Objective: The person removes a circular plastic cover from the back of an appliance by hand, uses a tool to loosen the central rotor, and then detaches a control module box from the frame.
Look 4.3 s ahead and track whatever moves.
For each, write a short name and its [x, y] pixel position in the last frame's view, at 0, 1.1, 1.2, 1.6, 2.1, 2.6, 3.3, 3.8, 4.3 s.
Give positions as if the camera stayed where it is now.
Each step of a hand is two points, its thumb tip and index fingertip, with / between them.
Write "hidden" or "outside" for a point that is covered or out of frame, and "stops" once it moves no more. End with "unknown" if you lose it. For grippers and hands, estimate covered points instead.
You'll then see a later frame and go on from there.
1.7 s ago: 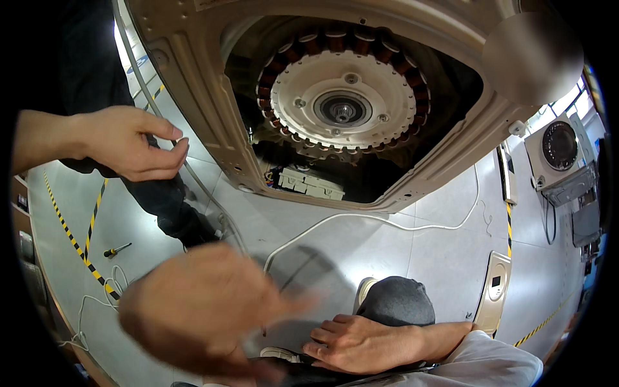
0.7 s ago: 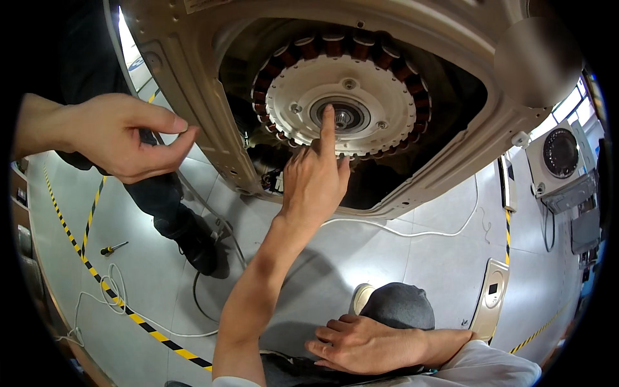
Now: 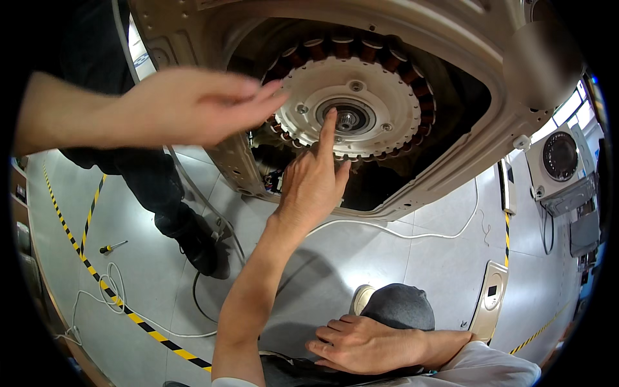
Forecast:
left hand: [343, 164]/[327, 110] [236, 127]/[185, 97] [240, 129]/[194, 93] [239, 132]/[198, 91] unknown

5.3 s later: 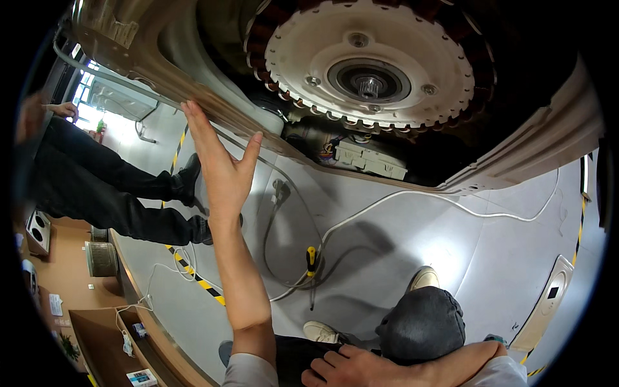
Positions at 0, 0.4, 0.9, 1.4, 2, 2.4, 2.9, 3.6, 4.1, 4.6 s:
left hand: [259, 135]/[194, 102] [265, 136]/[193, 102] [278, 131]/[218, 118] [276, 123]/[222, 115] [278, 130]/[224, 111] [277, 130]/[223, 112] [279, 131]/[226, 111] [283, 125]/[224, 115] [284, 127]/[225, 115] [285, 126]/[226, 110]
right hand: outside/[322, 383] outside/[329, 385] outside/[329, 378] [338, 386]/[334, 374] [335, 383]/[330, 373] [326, 383]/[322, 372] [381, 205]/[389, 197] [378, 169]/[377, 142] [382, 170]/[386, 141] [379, 170]/[372, 146]

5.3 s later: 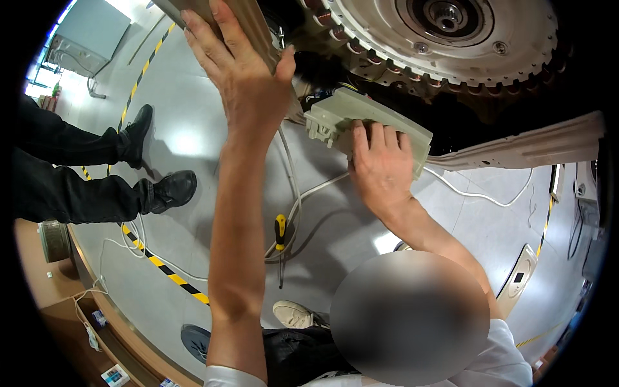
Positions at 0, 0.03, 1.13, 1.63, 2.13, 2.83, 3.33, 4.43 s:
beige plastic control module box: [368, 130] [370, 129] [361, 139] [330, 164] [332, 168] [342, 167] [337, 166] [334, 165]
left hand: [297, 51]/[218, 5] [292, 55]/[216, 9] [318, 121]/[334, 116] [291, 148]/[318, 142] [291, 152]/[320, 144] [304, 151]/[322, 145] [299, 151]/[323, 143] [297, 151]/[320, 145]
right hand: [364, 155]/[363, 123] [364, 154]/[363, 122] [425, 146]/[405, 151] [356, 219]/[353, 202] [355, 227]/[356, 204] [381, 208]/[378, 187] [384, 120]/[388, 103] [394, 93]/[401, 81]

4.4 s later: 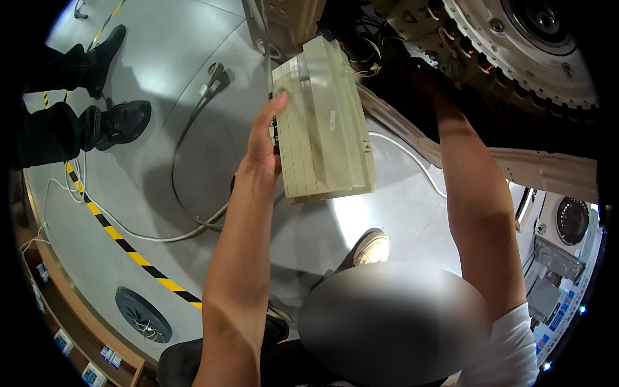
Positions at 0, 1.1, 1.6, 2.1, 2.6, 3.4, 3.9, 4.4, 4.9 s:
beige plastic control module box: [323, 122] [315, 125] [317, 125] [316, 123] [317, 123] [318, 123] [306, 120] [395, 92] [395, 94]
left hand: [283, 93]/[310, 95] [276, 93]/[302, 97] [281, 92]/[306, 96] [278, 90]/[303, 93] [282, 90]/[305, 94] [277, 90]/[304, 91] [272, 80]/[305, 82] [329, 63]/[336, 70] [390, 76]/[345, 83]
right hand: [398, 70]/[406, 62] [400, 72]/[404, 67] [376, 85]/[377, 76] [366, 92]/[368, 85] [365, 92]/[367, 86] [374, 101]/[375, 94] [377, 86]/[374, 81] [413, 86]/[398, 83] [462, 110]/[439, 104]

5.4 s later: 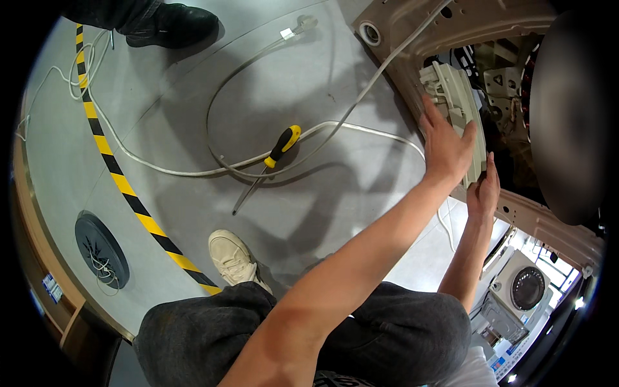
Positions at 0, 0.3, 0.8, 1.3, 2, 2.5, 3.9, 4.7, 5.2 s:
beige plastic control module box: [455, 121] [451, 119] [450, 122] [444, 121] [440, 120] [439, 120] [429, 123] [420, 121] [447, 122]
left hand: [469, 125]/[419, 98] [460, 138]/[432, 116] [456, 138]/[424, 121] [437, 125]/[423, 125] [422, 128]/[417, 129] [405, 98]/[398, 105] [391, 84]/[407, 100] [388, 86]/[399, 101] [429, 87]/[419, 94]
right hand: [492, 158]/[483, 151] [489, 153]/[481, 146] [473, 153]/[475, 146] [464, 155]/[470, 147] [462, 156]/[470, 149] [461, 157]/[467, 149] [458, 173]/[475, 146] [424, 184]/[460, 155] [471, 167]/[469, 156]

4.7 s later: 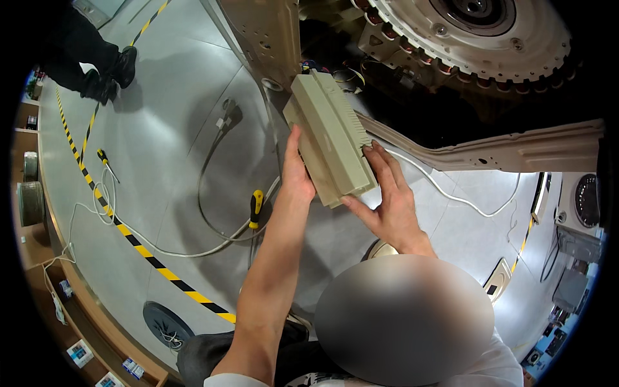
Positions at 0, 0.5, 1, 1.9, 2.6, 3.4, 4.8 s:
beige plastic control module box: [329, 138] [353, 123] [354, 122] [360, 110] [365, 114] [367, 115] [360, 117]
left hand: [294, 125]/[322, 124] [310, 109]/[326, 111] [343, 98]/[325, 109] [360, 121]/[349, 114] [358, 124]/[359, 124] [360, 121]/[361, 121] [314, 111]/[322, 116]
right hand: [347, 196]/[371, 149] [396, 150]/[401, 136] [382, 165]/[401, 122] [375, 144]/[387, 119] [374, 137]/[378, 117] [368, 128]/[379, 116] [364, 146]/[361, 140]

